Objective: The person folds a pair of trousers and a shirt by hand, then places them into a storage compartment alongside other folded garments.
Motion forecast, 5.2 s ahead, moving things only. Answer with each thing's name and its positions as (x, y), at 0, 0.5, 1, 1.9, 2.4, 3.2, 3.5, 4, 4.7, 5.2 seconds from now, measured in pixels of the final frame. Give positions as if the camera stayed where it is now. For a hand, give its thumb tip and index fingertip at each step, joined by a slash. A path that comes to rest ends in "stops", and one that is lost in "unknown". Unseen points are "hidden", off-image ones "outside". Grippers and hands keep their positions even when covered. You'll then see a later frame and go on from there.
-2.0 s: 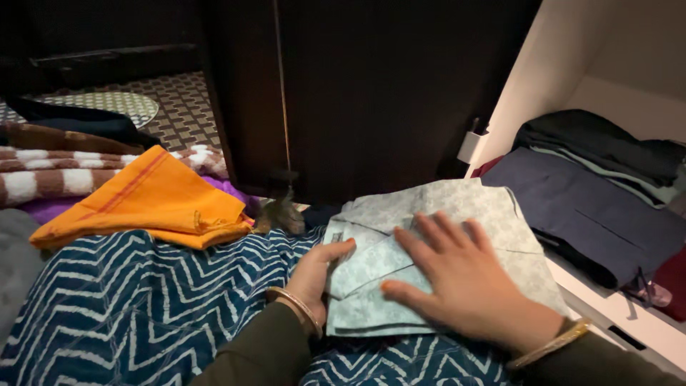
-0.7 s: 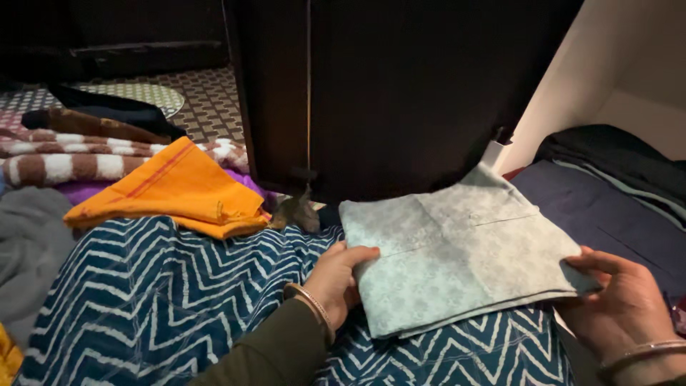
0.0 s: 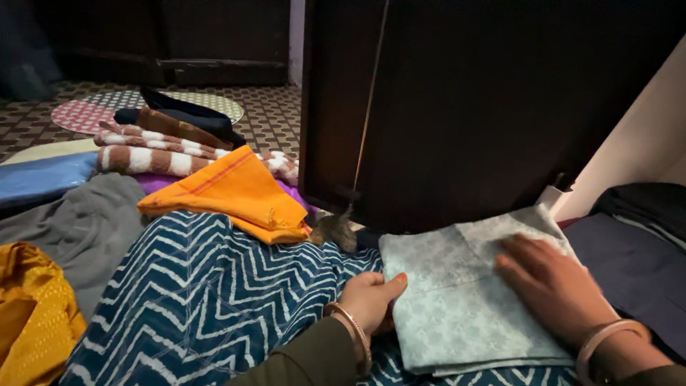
light patterned folded shirt: (479, 295) (499, 300) (489, 304) (496, 308) (491, 305) (498, 299) (485, 302) (490, 304) (495, 299) (516, 303)
left hand: (406, 275)/(404, 284) (399, 282)/(402, 279) (395, 290)/(393, 301) (396, 283)/(387, 287) (391, 285)/(387, 289) (463, 327)/(443, 280) (433, 307)/(409, 263) (414, 294)/(385, 279) (391, 260)/(406, 282) (395, 260)/(421, 274)
right hand: (492, 267)/(491, 243) (567, 273)/(595, 249) (486, 281)/(478, 251) (479, 305)/(471, 269) (519, 284)/(514, 273) (469, 296)/(465, 270) (504, 257)/(511, 244) (491, 292)/(498, 255) (489, 333)/(482, 332) (423, 323)/(419, 270)

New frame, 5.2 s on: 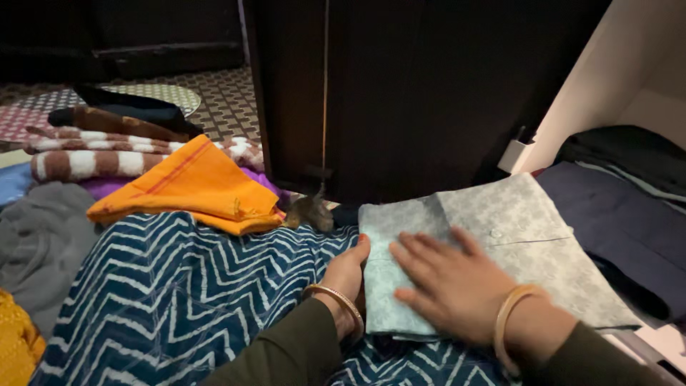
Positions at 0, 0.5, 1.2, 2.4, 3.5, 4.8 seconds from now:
light patterned folded shirt: (485, 259) (461, 259) (471, 256) (469, 267) (468, 260) (466, 262)
left hand: (365, 236)/(393, 246) (378, 245)/(372, 247) (483, 289)/(466, 239) (408, 275)/(398, 253) (443, 262)/(443, 240) (408, 280)/(429, 248)
right hand: (398, 294)/(390, 243) (430, 252)/(425, 225) (465, 250)/(460, 221) (495, 238)/(498, 234) (489, 230)/(500, 228) (506, 260)/(486, 210)

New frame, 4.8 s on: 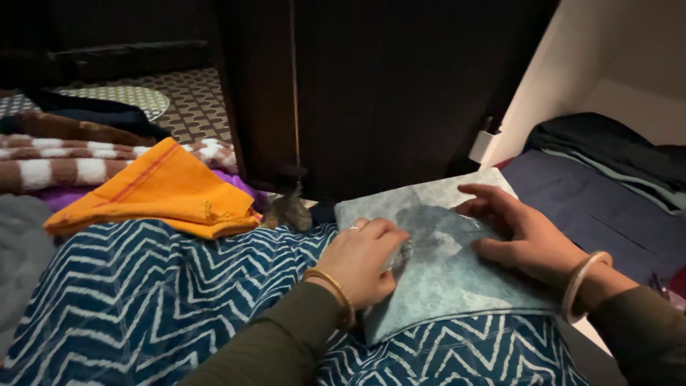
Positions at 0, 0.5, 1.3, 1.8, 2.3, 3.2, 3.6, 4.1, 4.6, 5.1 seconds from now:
light patterned folded shirt: (442, 251) (435, 253) (443, 248) (441, 247) (438, 252) (376, 224) (449, 198) (456, 264) (458, 258) (457, 251)
left hand: (386, 272)/(406, 239) (372, 245)/(374, 229) (369, 246)/(347, 226) (387, 247)/(359, 219) (388, 254)/(358, 225) (357, 198)/(381, 200) (365, 171)/(393, 171) (373, 256)/(369, 250) (374, 220)/(372, 217) (378, 236)/(385, 232)
right hand: (480, 247)/(460, 199) (445, 250)/(436, 211) (480, 225)/(460, 201) (480, 219)/(480, 203) (478, 217)/(472, 194) (433, 202)/(417, 199) (504, 197)/(517, 183) (419, 261)/(428, 218) (522, 218)/(550, 218) (409, 262)/(416, 211)

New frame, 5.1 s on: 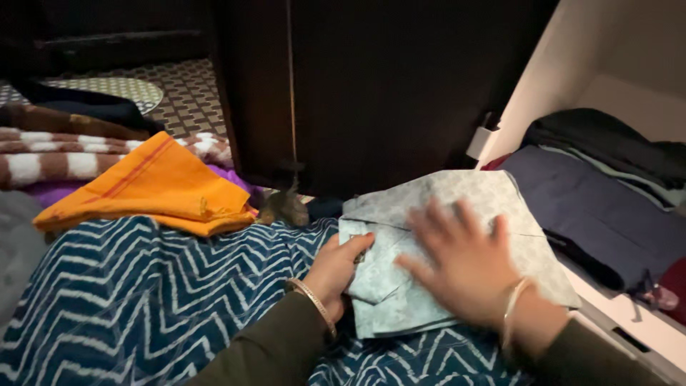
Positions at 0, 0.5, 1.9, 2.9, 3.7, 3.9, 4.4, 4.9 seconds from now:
light patterned folded shirt: (450, 252) (432, 257) (433, 262) (439, 258) (442, 251) (445, 256) (434, 246) (449, 260)
left hand: (369, 237)/(376, 232) (362, 244)/(363, 237) (351, 241)/(360, 238) (342, 238)/(338, 244) (467, 240)/(415, 188) (428, 228)/(379, 192) (512, 255)/(452, 197) (427, 211)/(398, 190)
right hand: (401, 264)/(408, 211) (412, 226)/(409, 196) (405, 232)/(414, 186) (450, 200)/(442, 189) (456, 203)/(454, 181) (483, 194)/(484, 187) (500, 199)/(497, 180) (476, 204)/(478, 188)

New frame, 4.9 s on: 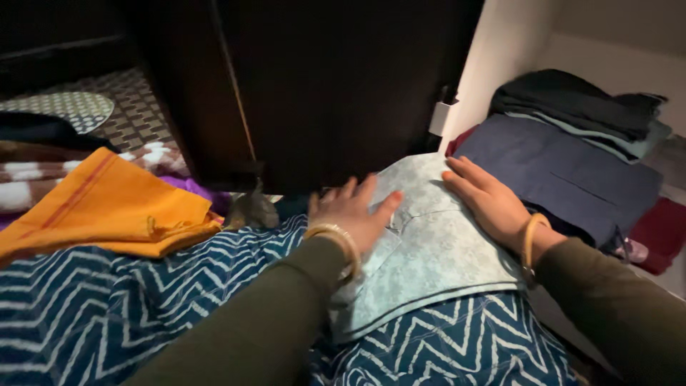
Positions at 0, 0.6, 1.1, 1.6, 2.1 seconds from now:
light patterned folded shirt: (427, 242) (411, 237) (417, 232) (431, 230) (576, 233)
left hand: (398, 195)/(369, 176) (341, 243)/(307, 220) (327, 229)/(304, 228) (346, 234)/(303, 213) (482, 228)/(466, 193)
right hand: (448, 183)/(450, 166) (411, 234)/(402, 198) (489, 202)/(474, 212) (493, 208)/(499, 209) (654, 244)/(668, 251)

